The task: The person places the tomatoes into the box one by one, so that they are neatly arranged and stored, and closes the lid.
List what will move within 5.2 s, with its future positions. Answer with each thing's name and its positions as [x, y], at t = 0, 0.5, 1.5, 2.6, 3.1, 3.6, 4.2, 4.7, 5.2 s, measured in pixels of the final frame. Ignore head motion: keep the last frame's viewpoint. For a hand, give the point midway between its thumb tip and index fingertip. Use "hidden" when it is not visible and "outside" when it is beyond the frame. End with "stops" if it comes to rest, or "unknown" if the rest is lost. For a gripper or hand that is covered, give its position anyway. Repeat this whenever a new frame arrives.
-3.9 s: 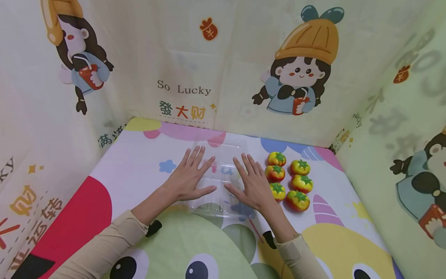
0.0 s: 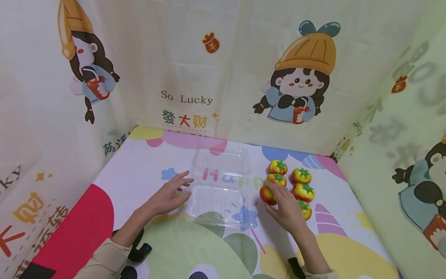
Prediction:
red and yellow tomato: [270, 194] [263, 185] [241, 180] [220, 181] [210, 185] [204, 187] stops
right hand: [265, 197] [259, 187] [237, 182] [215, 182] [205, 184] [203, 186] [201, 185] [208, 184] [222, 185]

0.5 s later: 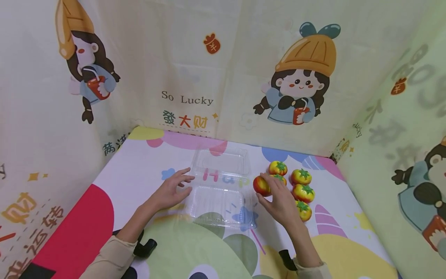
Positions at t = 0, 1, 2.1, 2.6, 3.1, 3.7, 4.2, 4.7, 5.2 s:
red and yellow tomato: [263, 185] [242, 181] [220, 182] [210, 185] [204, 188] stops
right hand: [259, 188] [238, 182] [215, 183] [205, 185] [203, 187] [201, 186] [208, 184] [222, 186] [237, 183]

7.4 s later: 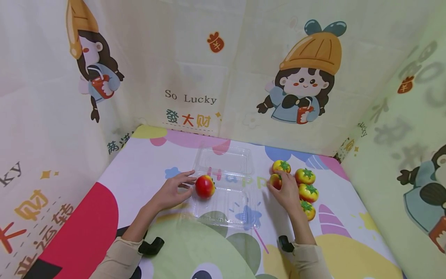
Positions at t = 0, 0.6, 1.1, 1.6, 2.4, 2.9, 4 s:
red and yellow tomato: [279, 181] [279, 181] [279, 181] [278, 182] [269, 180] [261, 182] [239, 191]
right hand: [273, 180] [276, 182] [276, 182] [276, 181] [266, 179] [258, 181] [235, 191]

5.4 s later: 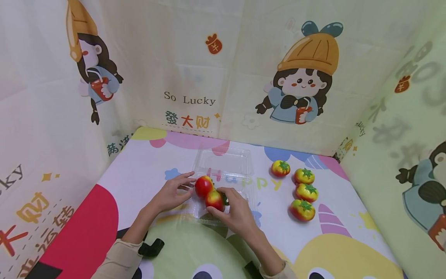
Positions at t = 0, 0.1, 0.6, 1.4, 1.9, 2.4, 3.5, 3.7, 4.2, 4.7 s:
red and yellow tomato: [215, 201] [214, 202] [208, 205] [203, 207] [206, 197] stops
clear plastic clamshell box: [223, 188] [223, 188] [223, 188] [223, 188] [223, 188] [224, 187] [226, 180] stops
left hand: [194, 189] [194, 188] [194, 189] [194, 189] [194, 187] [193, 183] [197, 175] stops
right hand: [211, 202] [209, 202] [205, 204] [203, 205] [218, 200] [227, 199] [241, 193] [245, 192] [250, 190] [257, 187]

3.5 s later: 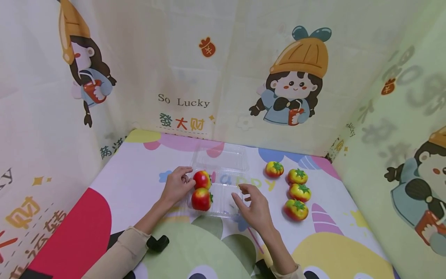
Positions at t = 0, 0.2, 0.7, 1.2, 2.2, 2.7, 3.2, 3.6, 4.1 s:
right hand: [235, 194] [239, 192] [244, 191] [252, 187] [262, 178] [267, 174] [270, 169] stops

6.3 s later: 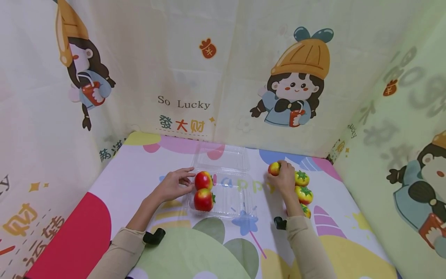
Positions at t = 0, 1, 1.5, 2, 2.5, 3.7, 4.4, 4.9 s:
red and yellow tomato: [276, 170] [267, 174] [262, 175] [256, 175] [249, 177] [233, 182] [227, 183] [225, 183]
right hand: [274, 170] [267, 173] [261, 175] [254, 175] [247, 177] [230, 181] [224, 182] [222, 182]

